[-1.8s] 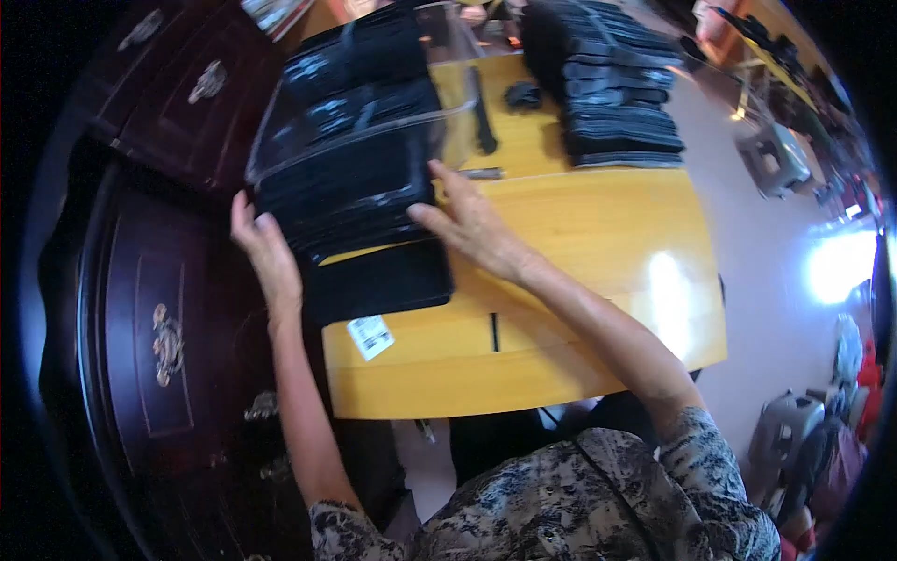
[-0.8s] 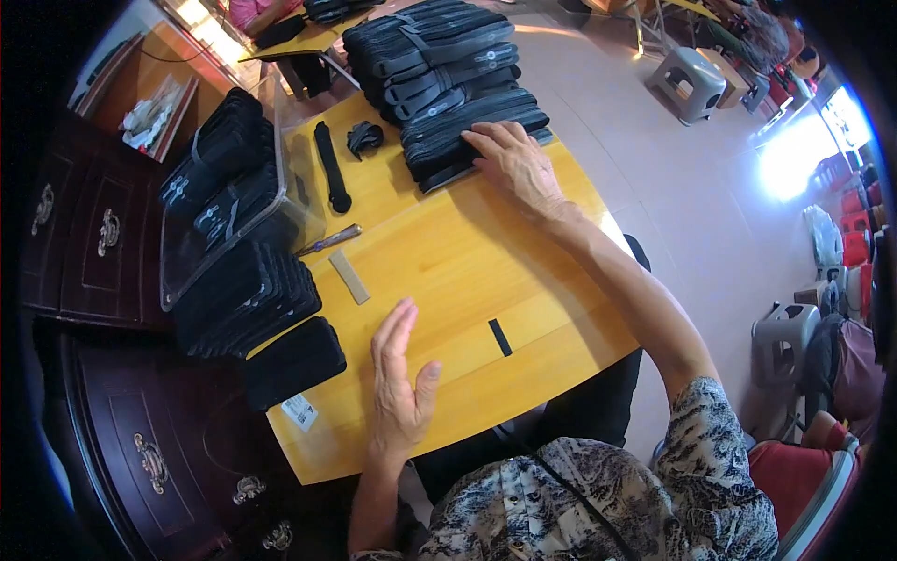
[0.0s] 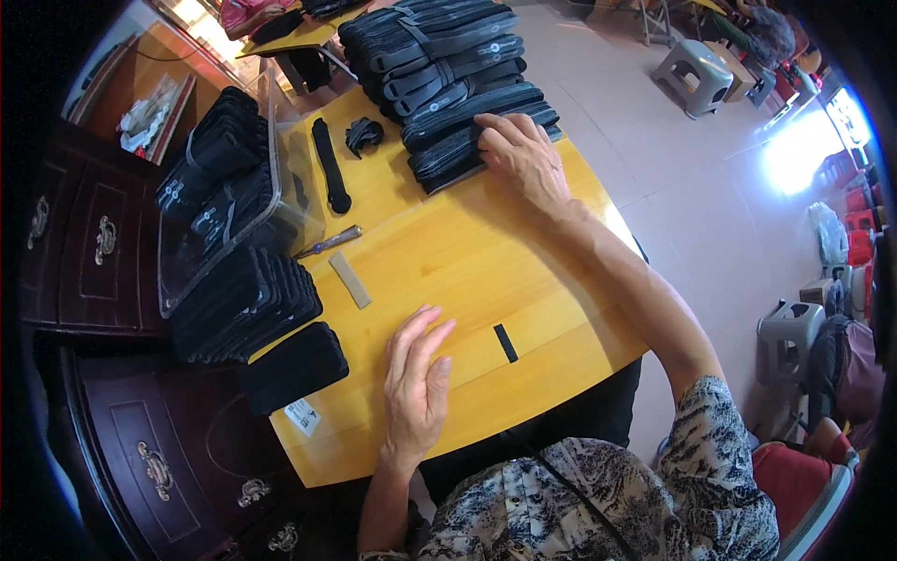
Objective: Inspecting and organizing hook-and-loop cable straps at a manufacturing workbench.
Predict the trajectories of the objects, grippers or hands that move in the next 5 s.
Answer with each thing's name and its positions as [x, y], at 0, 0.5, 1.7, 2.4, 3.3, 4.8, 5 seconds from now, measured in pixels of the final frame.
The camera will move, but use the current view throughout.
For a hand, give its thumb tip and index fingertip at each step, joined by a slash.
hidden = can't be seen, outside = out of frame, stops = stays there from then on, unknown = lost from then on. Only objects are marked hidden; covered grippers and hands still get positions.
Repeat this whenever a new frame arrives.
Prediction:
bundle of grey-and-black logo straps: hidden hidden [574, 61] [546, 185] [463, 321] [522, 437] [513, 429]
bundle of black straps: hidden hidden hidden hidden [507, 136] [488, 153] [488, 153]
left hand: [450, 355]/[448, 323] [475, 310]/[474, 285] [496, 170]/[479, 126] [550, 184]/[531, 161] [411, 304]/[420, 277] [505, 377]/[549, 406] [484, 383]/[555, 387]
right hand: [487, 151]/[483, 138] [487, 145]/[472, 118] [577, 66]/[581, 49] [541, 224]/[561, 182] [501, 149]/[493, 119] [514, 334]/[515, 378] [539, 309]/[516, 347]

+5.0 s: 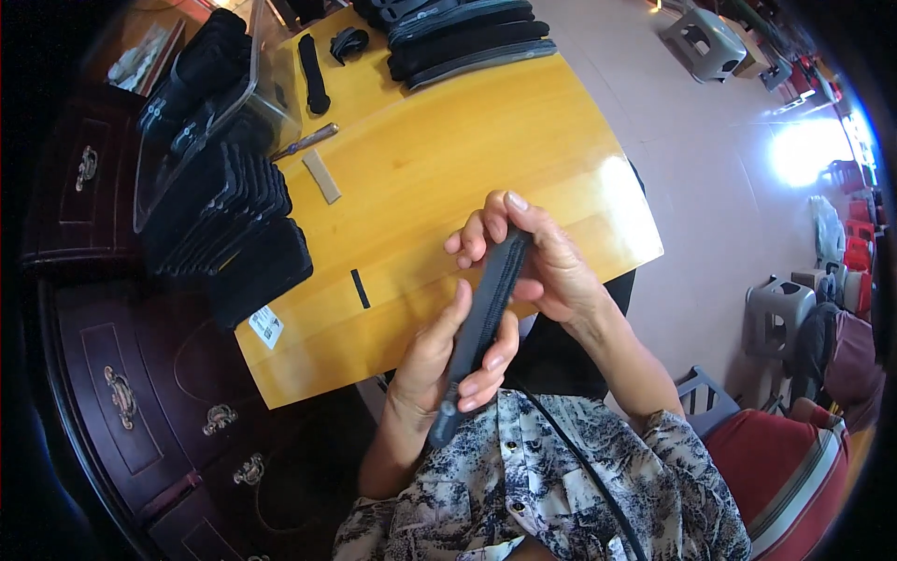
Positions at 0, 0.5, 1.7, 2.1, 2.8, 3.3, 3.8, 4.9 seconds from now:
bundle of grey-and-black logo straps: [481, 330] [467, 289] [525, 289] [516, 296] [461, 319] [459, 296] [455, 305] [455, 339]
left hand: [451, 275]/[532, 286] [485, 304]/[461, 294] [503, 345]/[537, 357] [504, 368]/[542, 359] [465, 293]/[479, 278] [468, 296]/[472, 275] [471, 306]/[467, 273] [443, 285]/[476, 282]
right hand: [514, 189]/[487, 232] [489, 246]/[492, 224] [548, 172]/[496, 185] [554, 182]/[486, 179] [499, 269]/[498, 241] [493, 278]/[500, 256] [492, 288]/[503, 267] [476, 312]/[489, 297]

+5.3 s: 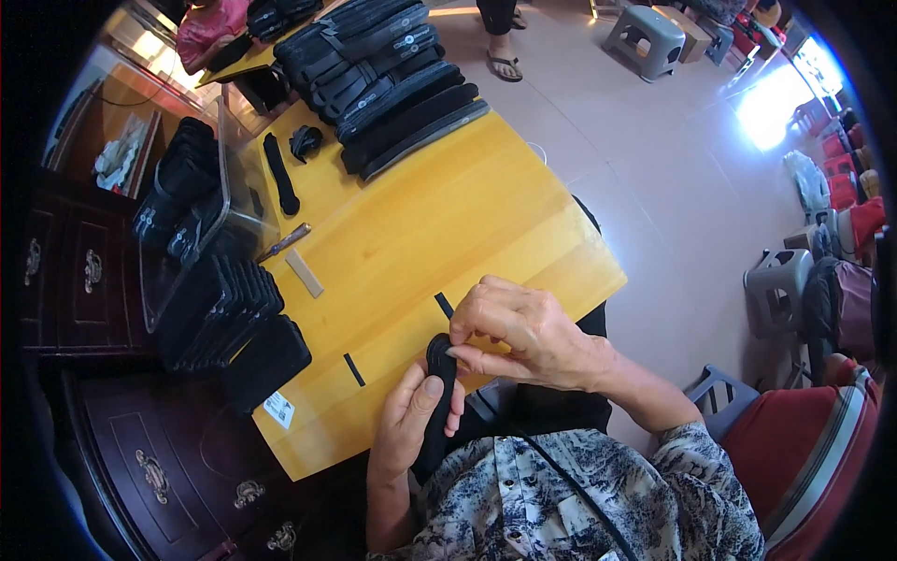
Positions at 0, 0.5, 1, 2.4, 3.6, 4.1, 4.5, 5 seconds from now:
bundle of grey-and-black logo straps: [437, 400] [436, 416] [397, 379] [410, 357] [404, 355] [413, 341] [408, 341] [402, 332]
left hand: [430, 373]/[456, 364] [428, 371]/[454, 366] [335, 345]/[347, 313] [466, 404]/[447, 366] [470, 400]/[445, 364] [474, 383]/[456, 353] [476, 386]/[455, 357] [483, 385]/[451, 351]
right hand: [460, 355]/[464, 339] [465, 365]/[459, 342] [443, 450]/[443, 385] [493, 420]/[481, 400] [496, 411]/[495, 396] [500, 390]/[491, 376] stops

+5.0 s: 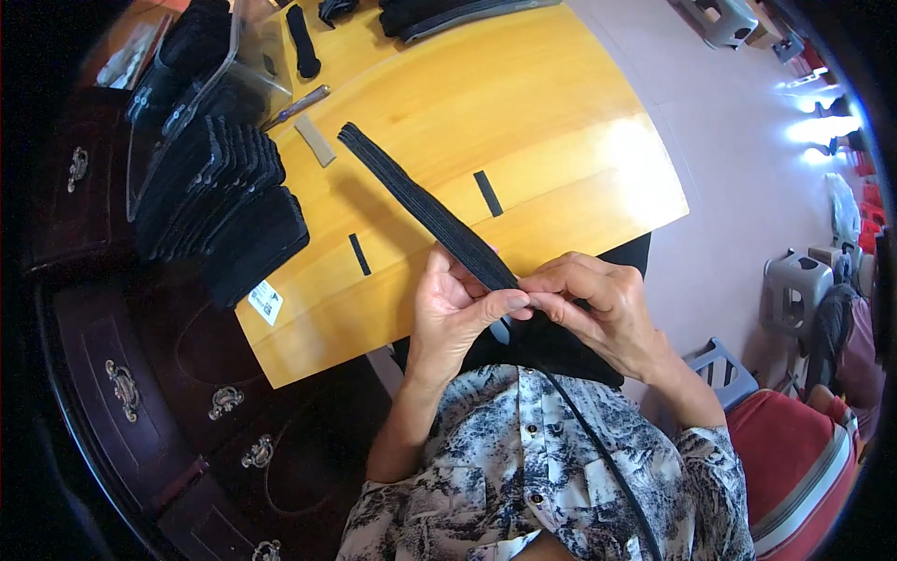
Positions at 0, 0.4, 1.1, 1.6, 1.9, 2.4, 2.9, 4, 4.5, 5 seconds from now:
bundle of grey-and-black logo straps: [429, 212] [429, 213] [439, 226] [408, 243] [422, 235] [471, 221] [455, 217] [460, 215] [458, 213] [453, 216]
left hand: [518, 290]/[484, 244] [520, 293]/[485, 246] [504, 315]/[487, 252] [464, 285]/[458, 266] [477, 272]/[469, 259] [499, 303]/[473, 256] [496, 295]/[462, 258] [490, 304]/[463, 265] [470, 297]/[474, 259] [460, 301]/[472, 268]
right hand: [538, 301]/[534, 285] [533, 300]/[539, 290] [519, 324]/[533, 313] [517, 324]/[524, 320] [517, 330]/[520, 298] [528, 319]/[527, 302] [526, 317]/[522, 300] [505, 311]/[521, 304] [485, 330]/[478, 284] [463, 203]/[466, 198]

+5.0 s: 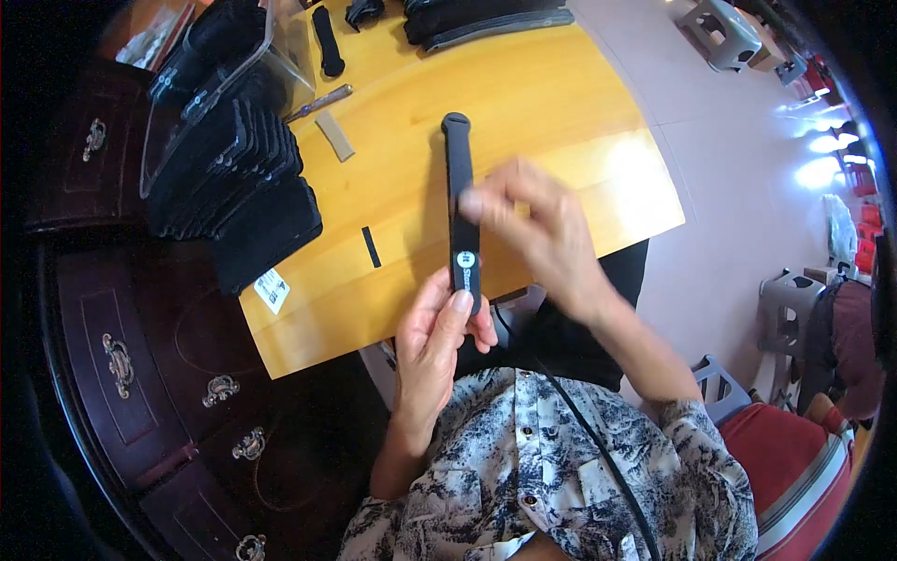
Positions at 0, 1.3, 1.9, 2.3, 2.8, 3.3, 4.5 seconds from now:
bundle of grey-and-black logo straps: [461, 213] [471, 245] [468, 247] [468, 247] [432, 251] [424, 261] [426, 257]
single grey logo strap: hidden [594, 56] [534, 64] [518, 77] stops
left hand: [465, 294]/[477, 264] [469, 337]/[478, 315] [464, 340]/[473, 314] [464, 341]/[470, 307] [453, 336]/[451, 299] [461, 334]/[444, 298] [474, 334]/[461, 308]
right hand: [473, 199]/[475, 196] [575, 45]/[574, 34] [459, 84]/[466, 81] [469, 116]/[472, 96] [473, 322]/[472, 300] [489, 340]/[481, 324] [489, 339]/[500, 329]

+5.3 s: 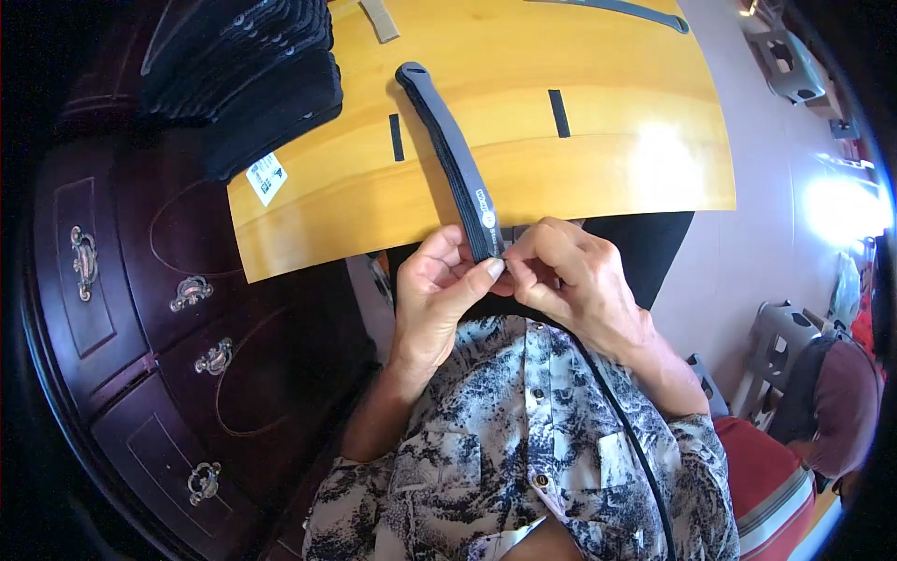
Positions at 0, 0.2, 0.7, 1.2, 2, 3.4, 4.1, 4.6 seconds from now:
bundle of grey-and-black logo straps: [455, 161] [445, 159] [462, 171] [474, 150] [540, 271] [477, 195] [483, 196] [470, 181]
single grey logo strap: [617, 7] [617, 7] [617, 7] [617, 7] [617, 7] [617, 7] outside outside
single grey logo strap: hidden hidden [468, 178] [519, 238] outside [640, 24] stops
left hand: [497, 261]/[491, 234] [487, 254]/[486, 229] [495, 284]/[494, 252] [478, 260]/[493, 231] [461, 370]/[479, 347] [461, 298]/[471, 266] [467, 302]/[478, 267] [464, 287]/[475, 252]
right hand: [510, 280]/[526, 266] [508, 274]/[509, 251] [530, 236]/[537, 225] [490, 305]/[469, 251] unknown

